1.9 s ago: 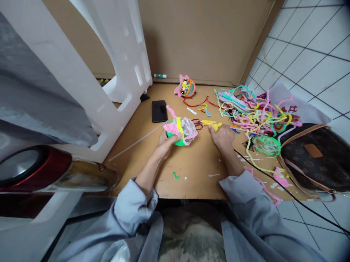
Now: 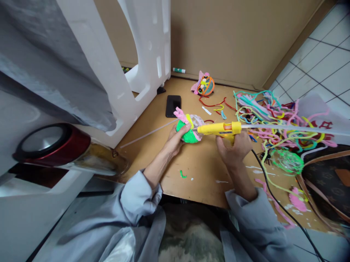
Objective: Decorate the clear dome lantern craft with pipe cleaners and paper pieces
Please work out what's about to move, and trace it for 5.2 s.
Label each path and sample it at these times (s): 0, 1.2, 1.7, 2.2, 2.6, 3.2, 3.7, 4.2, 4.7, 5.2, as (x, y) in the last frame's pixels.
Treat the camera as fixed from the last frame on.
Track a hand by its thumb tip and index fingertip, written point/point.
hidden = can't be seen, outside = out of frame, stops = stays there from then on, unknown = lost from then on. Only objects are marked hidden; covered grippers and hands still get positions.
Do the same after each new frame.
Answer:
yellow hot glue gun: (223, 130) (223, 129) (222, 130) (222, 130) (222, 131) (223, 131) (224, 131) (221, 130) (244, 120) (237, 124)
left hand: (191, 124)/(193, 123) (192, 124)/(194, 121) (192, 124)/(193, 121) (192, 124)/(193, 120) (193, 124)/(193, 120) (193, 124)/(193, 121) (194, 124)/(194, 121) (193, 125)/(193, 121) (191, 124)/(188, 121) (181, 116)/(190, 116)
right hand: (218, 135)/(225, 130) (221, 134)/(226, 131) (221, 136)/(226, 130) (223, 136)/(226, 133) (223, 138)/(226, 134) (224, 138)/(226, 134) (225, 138)/(227, 136) (225, 138)/(226, 133) (232, 126)/(239, 129) (235, 128)/(242, 125)

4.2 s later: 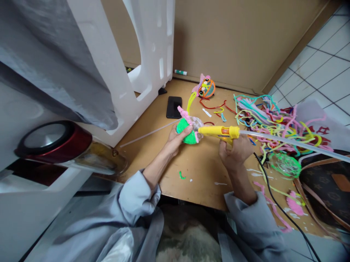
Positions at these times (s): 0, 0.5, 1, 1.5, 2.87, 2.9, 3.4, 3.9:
clear dome lantern with green, pink and yellow pipe cleaners: (190, 130) (192, 131) (193, 130) (191, 131) (199, 141) (199, 141) (200, 145) (200, 144)
yellow hot glue gun: (221, 132) (243, 123) (236, 127) (236, 129) (236, 137) stops
left hand: (194, 126)/(194, 122) (191, 125)/(189, 123) (182, 117)/(190, 118) (178, 115)/(191, 116) (192, 127)/(200, 130) (192, 127)/(200, 130) (199, 132)/(201, 134) (194, 129)/(193, 136)
right hand: (224, 141)/(226, 136) (232, 128)/(239, 132) (234, 131)/(241, 128) (237, 134)/(239, 131) (221, 133)/(216, 125) (221, 133)/(217, 125) (219, 136)/(214, 136) (214, 144)/(207, 145)

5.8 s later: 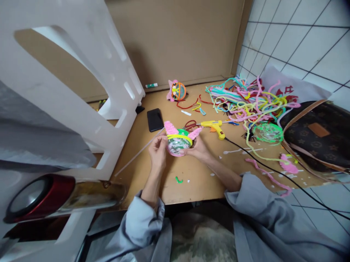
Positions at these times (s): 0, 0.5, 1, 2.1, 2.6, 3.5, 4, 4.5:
left hand: (166, 137)/(167, 140) (161, 136)/(160, 138) (166, 137)/(166, 140) (168, 138)/(169, 142) (171, 138)/(170, 142) (174, 139)/(175, 142) (175, 140)/(177, 143) (176, 139)/(177, 140)

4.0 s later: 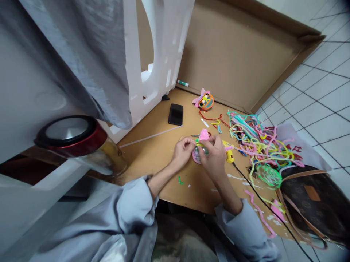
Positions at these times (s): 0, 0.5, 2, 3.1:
left hand: (194, 143)/(194, 147) (195, 143)/(196, 144) (197, 145)/(199, 146) (202, 145)/(199, 146)

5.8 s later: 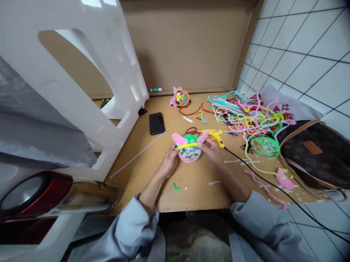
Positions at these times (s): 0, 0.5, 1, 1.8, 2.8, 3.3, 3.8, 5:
left hand: (182, 148)/(186, 140) (177, 146)/(179, 140) (179, 146)/(180, 142) (182, 145)/(181, 142) (181, 145)/(182, 142) (181, 145)/(179, 143) (180, 144)/(175, 147) (182, 143)/(178, 146)
right hand: (197, 142)/(197, 141) (204, 138)/(199, 135) (200, 142)/(200, 135) (200, 141)/(202, 139) (200, 141)/(201, 136) (199, 143)/(201, 136) (199, 141)/(202, 138) (199, 140)/(202, 134)

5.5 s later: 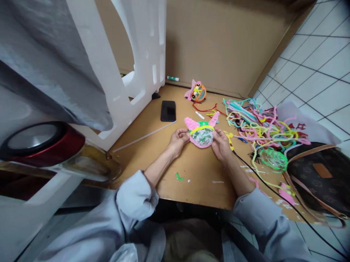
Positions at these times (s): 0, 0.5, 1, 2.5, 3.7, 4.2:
left hand: (194, 133)/(186, 132) (192, 131)/(187, 128) (190, 131)/(186, 128) (193, 132)/(188, 128) (187, 131)/(185, 131) (192, 129)/(190, 131)
right hand: (213, 132)/(214, 129) (212, 129)/(207, 128) (201, 145)/(213, 119) (202, 141)/(207, 122) (202, 140)/(210, 123) (206, 136)/(208, 127)

